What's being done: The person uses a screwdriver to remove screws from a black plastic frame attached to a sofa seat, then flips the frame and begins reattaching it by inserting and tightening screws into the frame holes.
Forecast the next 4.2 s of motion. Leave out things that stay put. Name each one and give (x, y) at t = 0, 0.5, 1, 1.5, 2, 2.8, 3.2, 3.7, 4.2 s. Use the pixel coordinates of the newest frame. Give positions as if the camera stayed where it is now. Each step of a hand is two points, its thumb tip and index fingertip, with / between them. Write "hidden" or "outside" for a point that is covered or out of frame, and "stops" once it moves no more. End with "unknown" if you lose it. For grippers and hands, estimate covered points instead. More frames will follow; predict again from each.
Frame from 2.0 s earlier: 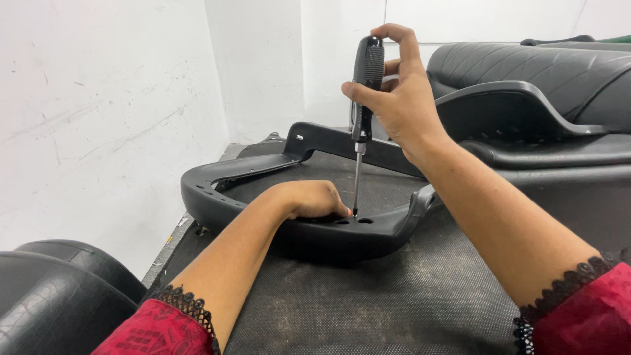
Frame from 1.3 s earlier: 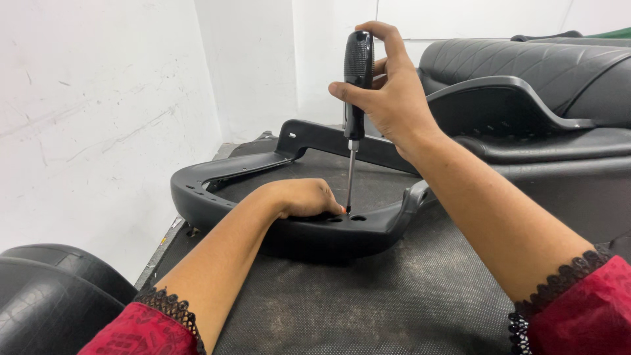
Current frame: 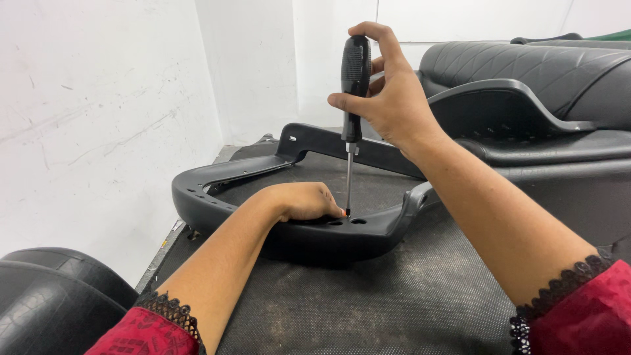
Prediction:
right hand: (333, 105)/(352, 36) (332, 93)/(367, 35) (345, 96)/(359, 30) (335, 120)/(350, 33) (339, 79)/(357, 40) (344, 60)/(361, 38) (361, 59)/(351, 39) (349, 64)/(373, 21) (338, 54)/(361, 39)

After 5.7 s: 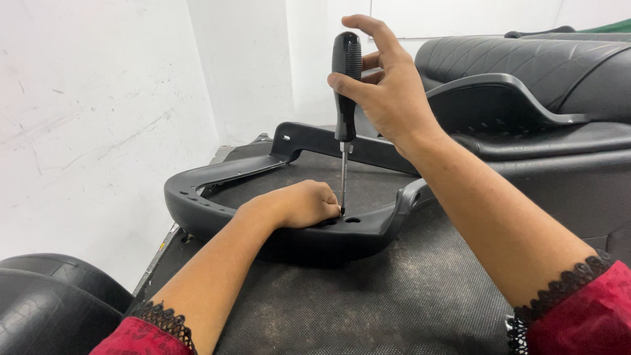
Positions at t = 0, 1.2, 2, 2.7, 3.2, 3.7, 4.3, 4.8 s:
large black-handled screwdriver: (345, 121) (350, 125) (353, 125) (352, 125) (348, 123) (349, 124) (355, 125) (370, 123)
left hand: (336, 210)/(335, 215) (337, 213)/(339, 219) (336, 216)/(343, 195) (342, 210)/(338, 224) (340, 211)/(338, 223) (340, 209)/(337, 224) (336, 209)/(337, 216) (338, 214)/(344, 212)
right hand: (331, 83)/(346, 22) (331, 119)/(356, 26) (339, 112)/(367, 36) (334, 106)/(369, 40) (330, 108)/(354, 65) (341, 113)/(359, 29) (356, 101)/(379, 33) (375, 100)/(410, 38)

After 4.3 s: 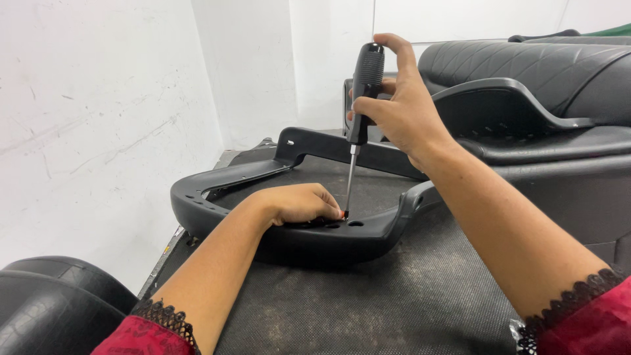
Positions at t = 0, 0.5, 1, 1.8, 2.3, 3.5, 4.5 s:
large black-handled screwdriver: (358, 130) (374, 129) (385, 125) (358, 197) (350, 219) (366, 184) (366, 184)
small metal screw: (346, 219) (346, 216) (346, 211) (314, 181) (331, 191) (389, 168) (545, 211)
left hand: (340, 214)/(341, 221) (341, 218)/(347, 216) (342, 212)/(342, 214) (313, 178)/(312, 181) (330, 192)/(329, 194) (383, 166)/(374, 166) (546, 206)/(524, 214)
right hand: (359, 107)/(381, 40) (378, 106)/(412, 45) (392, 103)/(434, 45) (343, 221)/(340, 195) (389, 223)/(323, 223) (402, 177)/(393, 165) (533, 216)/(535, 212)

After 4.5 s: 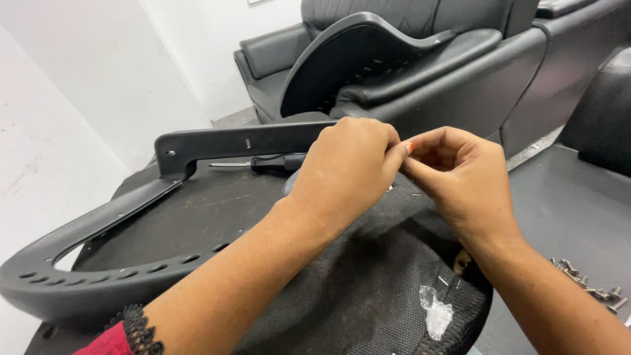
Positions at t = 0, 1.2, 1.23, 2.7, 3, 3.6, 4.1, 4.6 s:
large black-handled screwdriver: (266, 165) (266, 165) (266, 165) (266, 165) (266, 165) (263, 177) (253, 172) (214, 186)
black plastic frame with holes: (148, 281) (148, 281) (148, 281) (148, 281) (148, 281) (148, 281) (199, 277) (195, 276)
small metal screw: (408, 148) (566, 261) (567, 262) hidden hidden hidden hidden hidden
left hand: (403, 145)/(392, 158) (466, 199)/(470, 174) (466, 200)/(469, 174) (382, 126)/(381, 118) (282, 137)/(282, 132) (234, 175)/(236, 177) (182, 220)/(184, 230) (171, 231)/(169, 249)
right hand: (400, 157)/(403, 150) (564, 261)/(575, 264) (566, 263)/(578, 266) (389, 155)/(391, 155) (324, 130)/(330, 128) (281, 192)/(281, 168) (255, 184)/(282, 185) (207, 189)/(235, 178)

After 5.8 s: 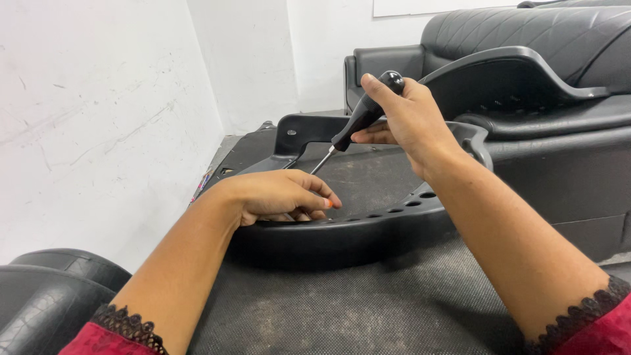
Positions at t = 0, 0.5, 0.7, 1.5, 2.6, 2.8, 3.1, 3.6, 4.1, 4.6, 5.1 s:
large black-handled screwdriver: (348, 133) (356, 102) (339, 104) (326, 107) (316, 109) (316, 109) (321, 109) (317, 109) (307, 112) (303, 112) (310, 112)
left hand: (334, 206)/(337, 207) (318, 216)/(328, 204) (318, 213)/(325, 201) (321, 213)/(327, 212) (320, 215)/(322, 198) (318, 215)/(321, 197) (318, 216)/(320, 199) (319, 213)/(321, 203) stops
right hand: (369, 80)/(372, 104) (351, 66)/(367, 48) (333, 59)/(346, 44) (313, 79)/outside (294, 107)/outside (301, 109)/(306, 2) (294, 95)/(312, 7) (294, 49)/(314, 9) (257, 38)/(290, 15) (278, 28)/(279, 11) (285, 21)/(291, 6)

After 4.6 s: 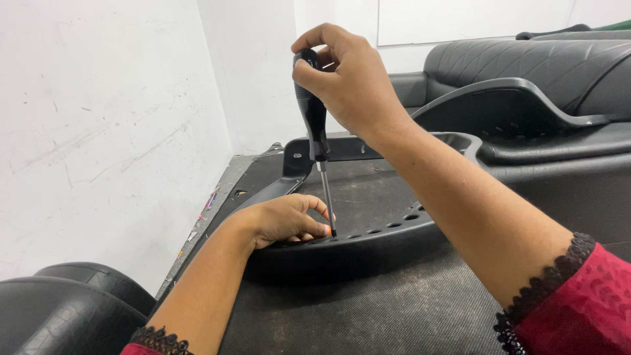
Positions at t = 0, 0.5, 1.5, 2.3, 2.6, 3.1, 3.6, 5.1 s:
right hand: (295, 66)/(297, 51) (302, 61)/(308, 47) (297, 60)/(310, 50) (300, 70)/(315, 57) (309, 65)/(301, 53) (304, 68)/(313, 35) (300, 73)/(308, 51) (320, 57)/(306, 54)

